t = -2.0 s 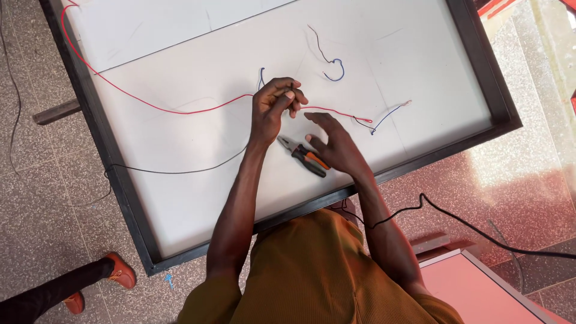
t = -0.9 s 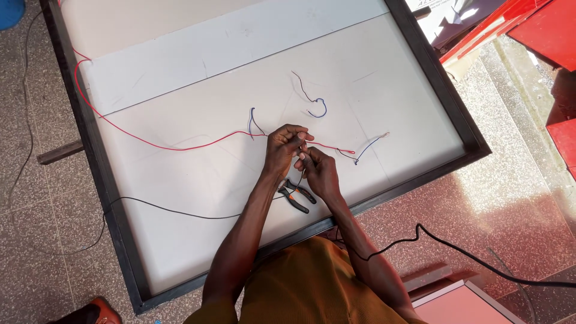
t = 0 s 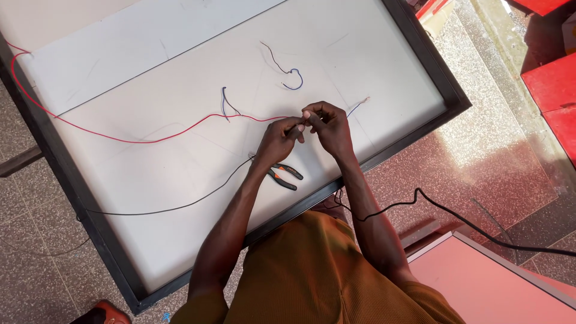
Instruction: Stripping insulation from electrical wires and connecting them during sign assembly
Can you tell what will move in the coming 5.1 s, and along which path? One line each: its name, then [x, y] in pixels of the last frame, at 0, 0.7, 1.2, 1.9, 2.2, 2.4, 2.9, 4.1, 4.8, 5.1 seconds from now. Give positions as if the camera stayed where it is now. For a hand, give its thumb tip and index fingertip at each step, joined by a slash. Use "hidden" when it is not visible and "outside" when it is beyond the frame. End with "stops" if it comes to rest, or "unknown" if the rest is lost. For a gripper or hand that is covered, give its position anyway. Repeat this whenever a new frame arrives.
long black wire: [148, 212] [165, 191] [183, 166] [182, 153] [171, 174] [172, 197] [173, 182] [166, 168] [171, 201] [156, 174]
short blue wire: [357, 105] [357, 105] [376, 114] [369, 112] [366, 113] [366, 112] [370, 119] [343, 113] [338, 121] [333, 121]
left hand: [302, 124]/[310, 120] [314, 112]/[320, 111] [364, 108]/[369, 107] [354, 116]/[354, 124] [348, 114]/[344, 121] [351, 120]/[351, 119] [359, 126]/[364, 127] [337, 103]/[341, 106] [335, 108]/[336, 112] [329, 109]/[331, 113]
right hand: [305, 113]/[302, 111] [352, 106]/[348, 95] [381, 122]/[383, 124] [368, 121]/[368, 111] [373, 115]/[369, 115] [371, 110]/[368, 111] [365, 123]/[362, 122] [360, 106]/[347, 98] [352, 97]/[349, 107] [340, 109]/[338, 107]

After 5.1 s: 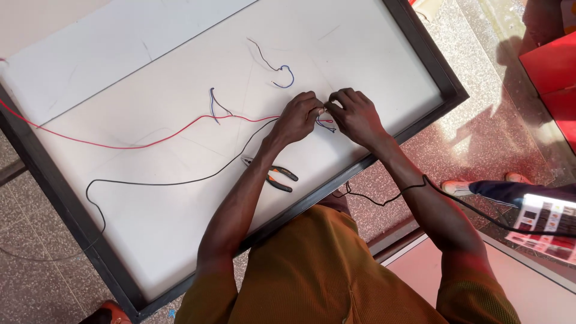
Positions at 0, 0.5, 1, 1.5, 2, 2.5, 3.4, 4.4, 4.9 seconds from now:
long black wire: [144, 184] [148, 184] [151, 197] [158, 206] [159, 208] [180, 192] [188, 201] [180, 186] [179, 177]
short blue wire: [323, 124] [320, 119] [323, 123] [321, 124] [321, 125] [326, 117] [326, 120] [327, 114] [329, 112]
left hand: [320, 109]/[322, 112] [316, 104]/[321, 108] [315, 107]/[318, 113] [315, 110]/[321, 112] [317, 113]/[322, 114] [327, 98]/[326, 103] [322, 101]/[324, 101] [323, 95]/[323, 101] [323, 95]/[325, 97]
right hand: [332, 109]/[329, 107] [334, 113]/[326, 97] [335, 89]/[334, 85] [330, 108]/[325, 119] [327, 115]/[325, 117] [333, 100]/[334, 101] [329, 95]/[328, 99] [377, 95]/[361, 93] [334, 89]/[332, 86]

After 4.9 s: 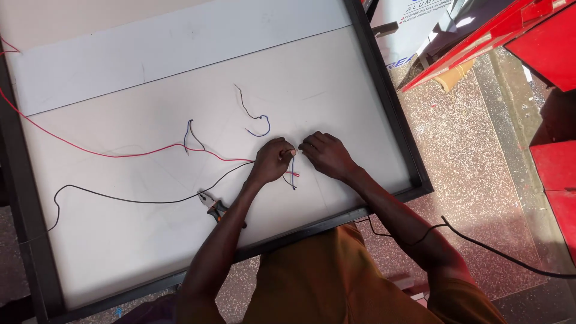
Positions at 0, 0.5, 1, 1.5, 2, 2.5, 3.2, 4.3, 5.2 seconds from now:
long black wire: [121, 200] [124, 217] [127, 220] [132, 201] [126, 220] [126, 206] [119, 234] [105, 206] [58, 207]
short blue wire: [293, 170] [294, 172] [293, 180] [292, 181] [296, 182] [292, 181] [285, 173] [272, 176] [272, 176]
left hand: [292, 153]/[294, 156] [296, 151]/[297, 157] [296, 153]/[297, 158] [298, 155]/[298, 160] [302, 158]/[304, 162] [299, 160]/[299, 163] [280, 161]/[280, 164] [249, 160]/[251, 159] [196, 171]/[197, 173]
right hand: [303, 150]/[302, 147] [305, 146]/[305, 155] [305, 155]/[308, 156] [310, 155]/[311, 157] [310, 159]/[310, 165] [307, 159]/[307, 159] [299, 164]/[295, 168] [289, 156]/[280, 151] [219, 172]/[211, 168]

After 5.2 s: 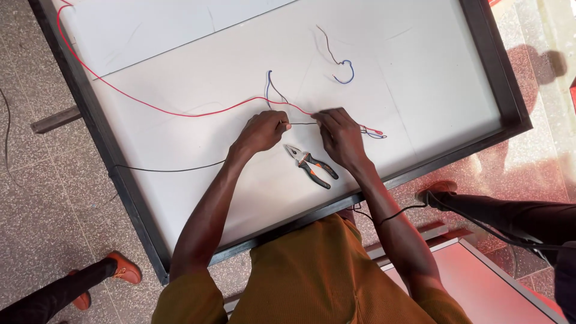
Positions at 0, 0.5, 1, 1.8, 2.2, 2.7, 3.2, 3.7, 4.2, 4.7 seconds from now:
pliers with black and orange handles: [309, 166] [309, 166] [301, 158] [302, 158] [302, 158] [298, 152] [296, 136] [276, 110] [282, 112] [277, 104]
long black wire: [167, 171] [161, 149] [155, 119] [170, 114] [165, 116] [161, 125] [161, 121] [158, 118] [153, 114] [163, 64]
left hand: [284, 126]/[284, 129] [279, 100]/[279, 101] [278, 94]/[277, 84] [283, 83]/[291, 82] [281, 79]/[284, 84] [275, 85]/[271, 85] [263, 78]/[266, 74] [262, 91]/[267, 75] [269, 94]/[274, 92] [244, 68]/[254, 64]
right hand: [321, 123]/[313, 119] [303, 105]/[299, 96] [305, 179]/[300, 146] [364, 110]/[357, 101] [375, 109]/[369, 109] [286, 171]/[302, 136] [287, 146]/[283, 125] [267, 123]/[266, 111] [271, 114]/[270, 103] [267, 118]/[263, 97]

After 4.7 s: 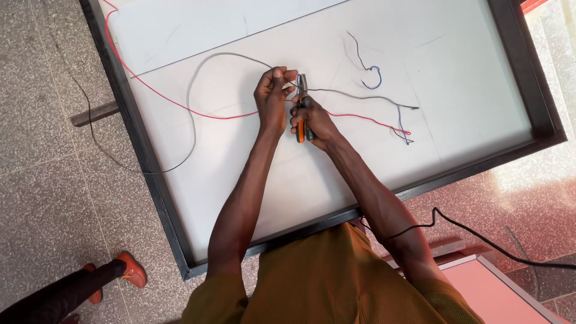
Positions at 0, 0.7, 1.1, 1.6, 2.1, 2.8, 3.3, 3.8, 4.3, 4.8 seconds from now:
pliers with black and orange handles: [303, 108] [316, 110] [310, 113] [299, 160] stops
long black wire: [200, 66] [208, 66] [198, 79] [199, 88] [201, 118] [210, 114] stops
short blue wire: [298, 81] [298, 81] [298, 81] [298, 81] [295, 88] [313, 94] [315, 95] [318, 102] [317, 99] [318, 92]
left hand: [277, 72]/[286, 68] [293, 74]/[301, 86] [299, 109]/[301, 94] [292, 98]/[294, 90] [303, 97]/[304, 96] [311, 96]/[311, 96] [312, 99]/[313, 97] [312, 99]/[312, 98] [311, 98]/[311, 97] [310, 102]/[314, 93]
right hand: [295, 121]/[291, 100] [305, 116]/[309, 100] [299, 129]/[301, 105] [307, 103]/[303, 102] [305, 105]/[307, 103] [322, 94]/[320, 96] [319, 96]/[321, 98] [325, 115]/[326, 122] [328, 108]/[325, 104] [329, 93]/[326, 95]

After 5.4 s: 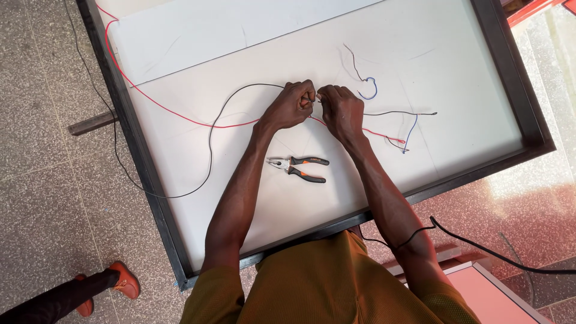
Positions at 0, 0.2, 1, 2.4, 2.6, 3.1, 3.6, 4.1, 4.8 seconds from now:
right hand: [322, 95]/[321, 98] [321, 95]/[320, 96] [328, 95]/[328, 85] [322, 105]/[322, 103] [324, 104]/[319, 104] [317, 104]/[316, 104] [323, 101]/[323, 101] [321, 104]/[318, 102] [317, 99]/[319, 104]

